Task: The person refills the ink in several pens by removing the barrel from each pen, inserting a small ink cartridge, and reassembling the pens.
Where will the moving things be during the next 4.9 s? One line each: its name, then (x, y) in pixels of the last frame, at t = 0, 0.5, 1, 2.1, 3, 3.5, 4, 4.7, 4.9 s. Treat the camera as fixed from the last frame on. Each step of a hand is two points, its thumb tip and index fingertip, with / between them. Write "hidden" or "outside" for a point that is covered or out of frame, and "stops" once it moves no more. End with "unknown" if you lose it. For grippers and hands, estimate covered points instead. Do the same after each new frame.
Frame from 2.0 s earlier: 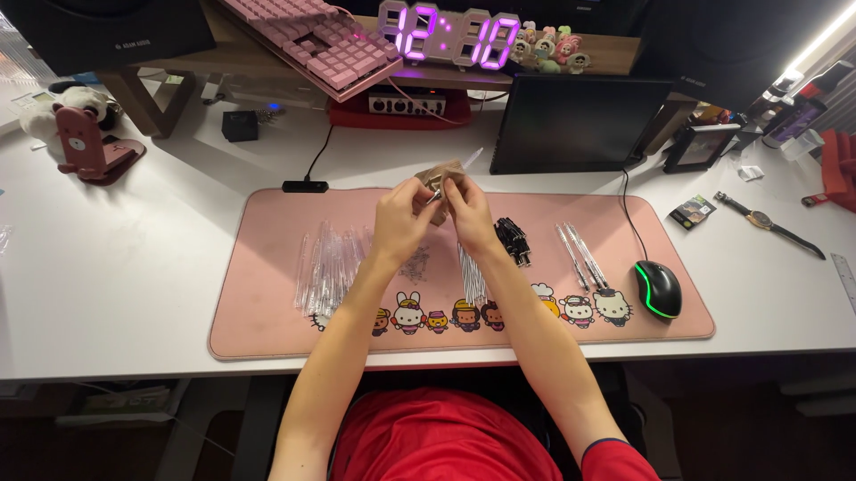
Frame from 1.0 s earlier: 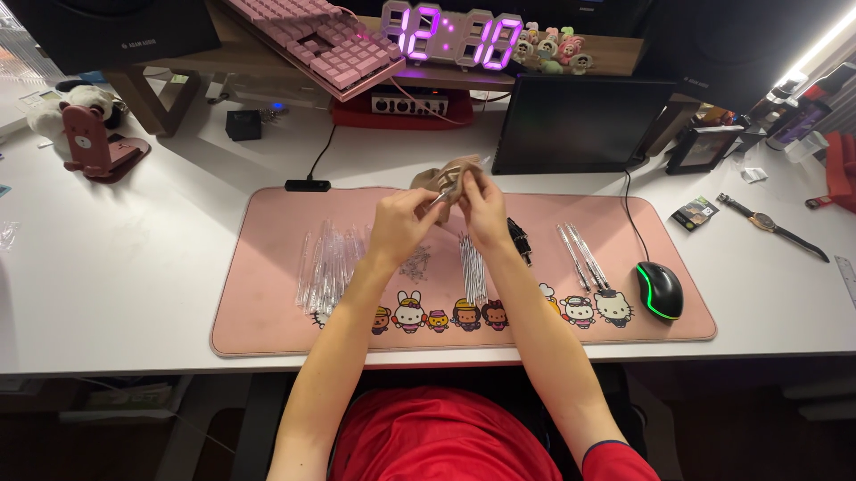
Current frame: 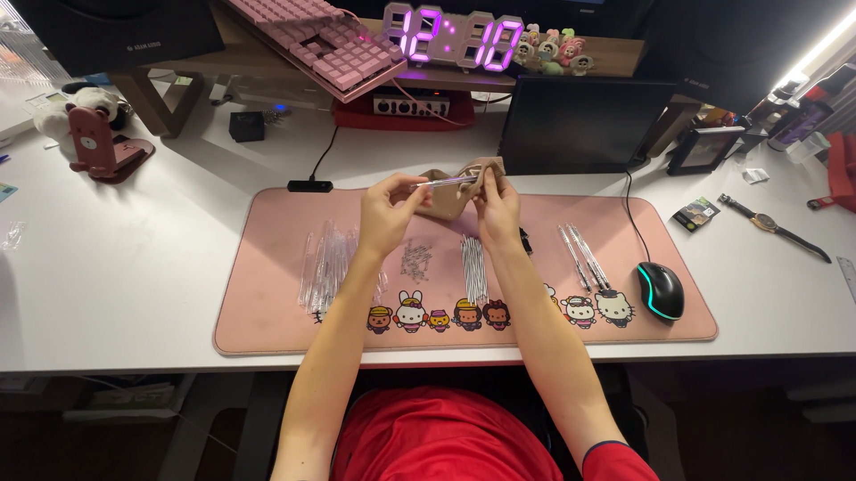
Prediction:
brown cloth: (457, 190) (438, 191) (440, 183) (444, 180) (429, 191) (429, 193) (453, 174) stops
clear pen barrel: (443, 182) (401, 167) (446, 182) (458, 163) (397, 169) (393, 162) (449, 185) stops
left hand: (431, 190)/(432, 178) (420, 177)/(420, 171) (455, 204)/(448, 201) (453, 195)/(444, 199) (398, 163)/(402, 162) (407, 165)/(419, 168) (450, 202)/(447, 199) stops
right hand: (485, 166)/(483, 167) (441, 182)/(440, 182) (445, 179)/(440, 178) (450, 175)/(443, 181) (428, 193)/(429, 193) (431, 190)/(432, 190) (469, 170)/(458, 165) (465, 173)/(457, 176) (462, 174)/(453, 174)

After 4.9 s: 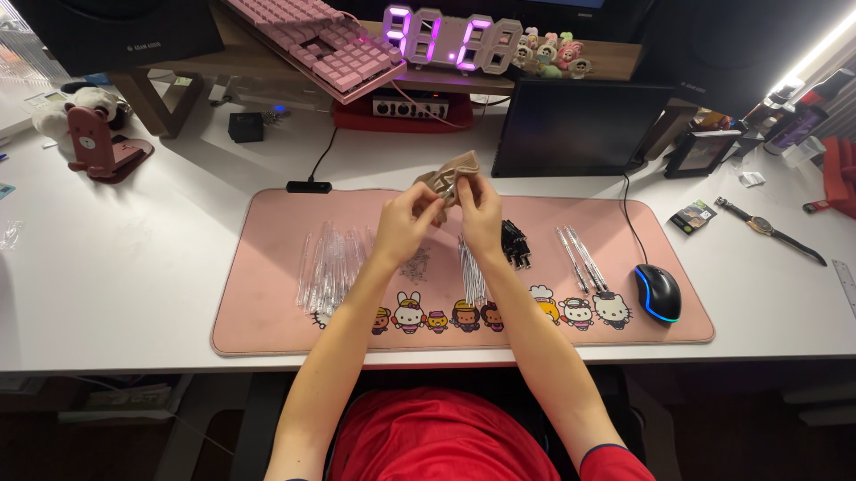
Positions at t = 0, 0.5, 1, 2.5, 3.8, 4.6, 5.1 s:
brown cloth: (448, 176) (451, 180) (449, 186) (454, 181) (450, 179) (436, 193) (434, 187)
clear pen barrel: (445, 191) (447, 189) (450, 190) (451, 184) (444, 188) (408, 158) (402, 169)
left hand: (446, 203)/(444, 205) (441, 200)/(439, 196) (439, 199)/(436, 200) (442, 202)/(433, 204) (446, 192)/(445, 199) (397, 176)/(408, 180) (392, 165)/(387, 165)
right hand: (461, 175)/(452, 176) (465, 173)/(456, 170) (469, 176)/(463, 182) (472, 171)/(463, 168) (453, 177)/(451, 171) (452, 163)/(461, 154) (408, 235)/(408, 229)

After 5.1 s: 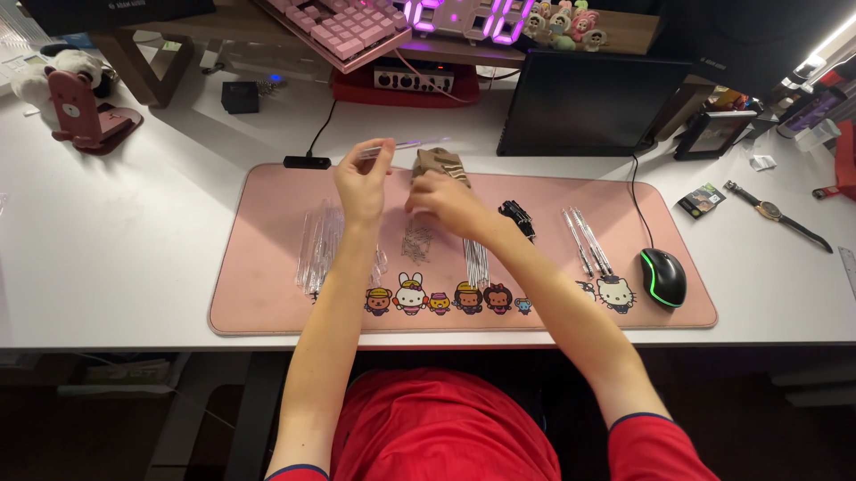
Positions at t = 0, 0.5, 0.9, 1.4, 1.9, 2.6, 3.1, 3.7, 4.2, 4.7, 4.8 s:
clear pen barrel: (405, 146) (401, 150) (387, 150) (410, 165) (411, 167) (441, 202) (439, 200) (438, 199) (437, 203) (428, 204) (398, 204)
small metal spring: hidden hidden hidden (438, 177) (440, 178) (459, 168) (453, 174) (450, 176) hidden hidden hidden
left hand: (395, 141)/(389, 141) (386, 139)/(382, 141) (374, 138)/(378, 144) (437, 176)/(433, 172) (440, 174)/(436, 173) (446, 183)/(460, 195) (444, 178)/(464, 190) (442, 178)/(459, 180) (445, 180)/(463, 183) (437, 173)/(448, 182) (424, 166)/(431, 167)
right hand: (410, 215)/(410, 209) (414, 218)/(411, 214) (423, 209)/(420, 198) (444, 187)/(440, 189) (445, 183)/(442, 178) (468, 170)/(466, 163) (460, 175)/(458, 167) (454, 176)/(449, 167) (450, 179)/(444, 172) (477, 171)/(477, 169) (485, 196)/(486, 198)

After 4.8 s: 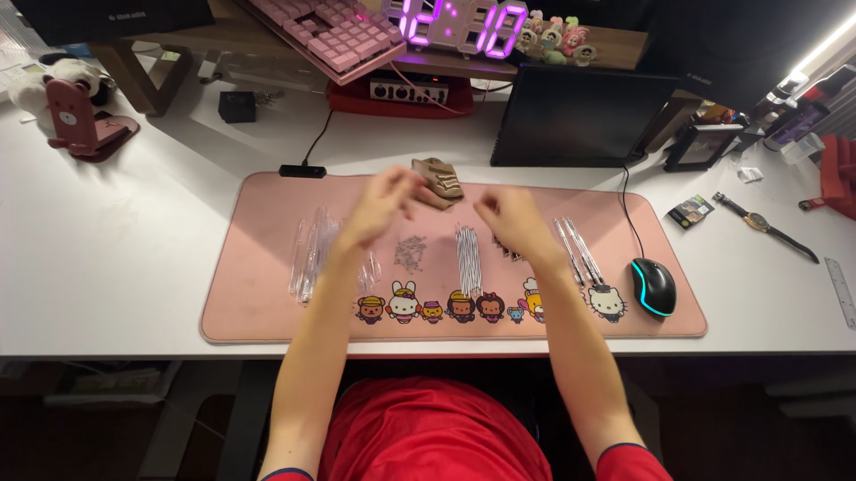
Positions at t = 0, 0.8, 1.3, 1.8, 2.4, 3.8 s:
clear pen barrel: (392, 214) (423, 269) (440, 300) (449, 304) (430, 309) (430, 309)
thin ink refill: hidden hidden hidden (478, 254) (453, 163) (456, 163)
left hand: (417, 177)/(425, 178) (293, 216)/(285, 211) (447, 314)/(447, 304) (450, 316)/(447, 299) (448, 198)/(450, 195) (441, 191)/(443, 188)
right hand: (478, 207)/(479, 208) (481, 239)/(491, 248) (478, 240)/(488, 249) (485, 240)/(493, 244) (460, 153)/(459, 153) (448, 168)/(446, 174)

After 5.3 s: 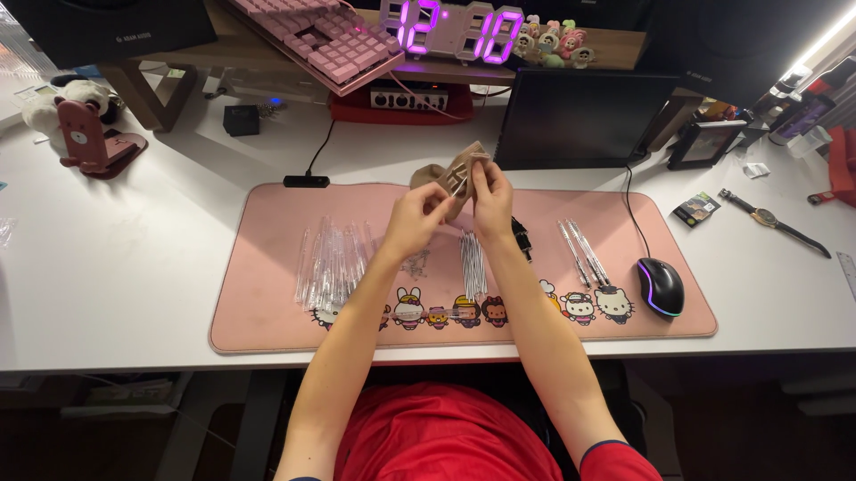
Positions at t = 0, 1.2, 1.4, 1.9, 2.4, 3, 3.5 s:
thin ink refill: (461, 184) (453, 203) (451, 200) (438, 182) (423, 177) (446, 169) (452, 175)
left hand: (459, 200)/(456, 206) (446, 207)/(463, 196) (457, 204)/(467, 191) (457, 190)/(459, 176) (447, 178)/(447, 169) (454, 189)/(449, 193) (448, 197)/(445, 202)
right hand: (474, 162)/(466, 166) (464, 168)/(458, 177) (467, 161)/(459, 172) (468, 166)/(459, 166) (460, 167)/(452, 170) (444, 174)/(439, 176) (453, 171)/(450, 186)

